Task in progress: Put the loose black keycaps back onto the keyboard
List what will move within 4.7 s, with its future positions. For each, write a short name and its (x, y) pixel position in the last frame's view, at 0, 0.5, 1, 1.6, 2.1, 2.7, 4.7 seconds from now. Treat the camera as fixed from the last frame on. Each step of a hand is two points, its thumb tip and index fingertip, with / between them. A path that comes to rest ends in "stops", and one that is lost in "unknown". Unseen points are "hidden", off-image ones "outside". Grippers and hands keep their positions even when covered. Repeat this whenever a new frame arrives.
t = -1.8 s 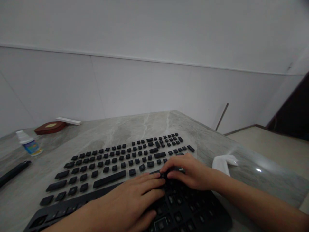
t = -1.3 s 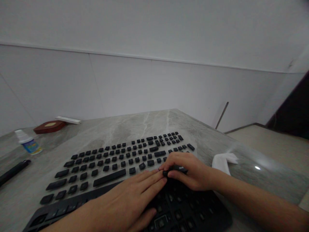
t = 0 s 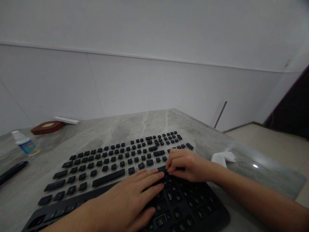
small black keycap: (73, 157) (73, 157) (73, 157) (73, 157) (73, 157) (73, 157) (35, 178)
left hand: (149, 211)/(166, 189) (149, 213)/(166, 190) (149, 211)/(167, 189) (152, 211)/(170, 187) (150, 214)/(167, 190) (37, 187)/(47, 185) (32, 185)/(35, 185)
right hand: (171, 172)/(170, 176) (171, 173)/(169, 175) (171, 173)/(170, 176) (170, 179)/(174, 183) (171, 179)/(174, 186) (142, 212)/(152, 215) unknown

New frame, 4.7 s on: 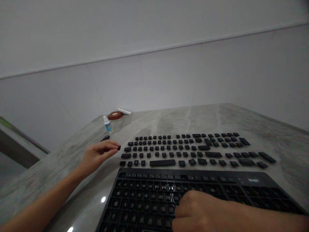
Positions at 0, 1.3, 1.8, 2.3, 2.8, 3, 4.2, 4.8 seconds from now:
small black keycap: (119, 148) (118, 182) (119, 181) (118, 185) (116, 187) (116, 188) hidden hidden
left hand: (117, 152)/(118, 152) (116, 186)/(110, 190) (115, 187)/(115, 192) (116, 186)/(98, 195) (115, 189)/(93, 195) (116, 192)/(94, 199) (133, 133)/(131, 133) (138, 139)/(137, 137)

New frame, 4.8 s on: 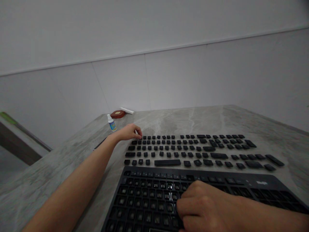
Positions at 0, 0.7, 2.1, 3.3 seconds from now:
small black keycap: (141, 137) (136, 142) (130, 181) (128, 181)
left hand: (142, 137)/(140, 136) (136, 142)/(142, 140) (128, 184)/(129, 188) (131, 173)/(123, 190)
right hand: outside outside (180, 229)/outside (181, 229)/outside

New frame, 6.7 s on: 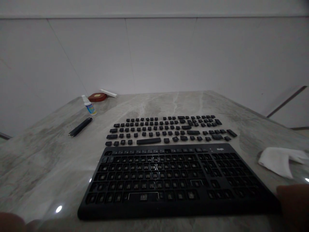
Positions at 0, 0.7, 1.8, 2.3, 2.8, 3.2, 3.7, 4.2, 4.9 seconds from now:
small black keycap: (128, 121) (128, 121) (128, 121) (128, 121) (128, 121) (128, 121) (127, 120) (128, 117) (119, 159)

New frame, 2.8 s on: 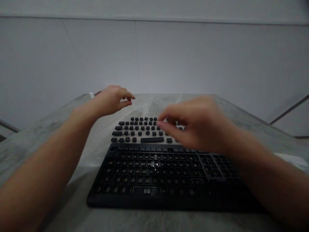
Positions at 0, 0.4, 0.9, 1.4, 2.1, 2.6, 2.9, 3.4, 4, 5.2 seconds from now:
small black keycap: (132, 119) (132, 119) (131, 119) (133, 116) (124, 155) stops
left hand: (131, 105)/(133, 102) (133, 118)/(134, 118) (133, 120)/(132, 119) (132, 119)/(133, 118) (120, 158)/(120, 162) (121, 158)/(121, 162) (120, 155)/(118, 161) (122, 155)/(118, 161) (119, 157)/(119, 162) (117, 147)/(109, 158)

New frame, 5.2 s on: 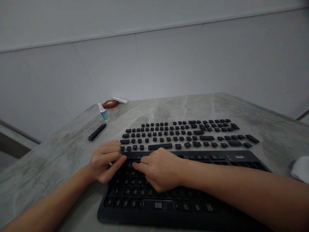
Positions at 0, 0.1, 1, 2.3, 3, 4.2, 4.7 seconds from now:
small black keycap: (143, 125) (143, 125) (144, 125) (136, 165) stops
left hand: (125, 157)/(118, 169) (121, 151)/(114, 163) (145, 125)/(144, 124) (133, 163)/(133, 167) (132, 158)/(132, 165) (133, 159)/(133, 165) (132, 157)/(135, 166)
right hand: (145, 177)/(136, 169) (145, 176)/(137, 169) (149, 166)/(145, 166) (151, 172)/(137, 168) stops

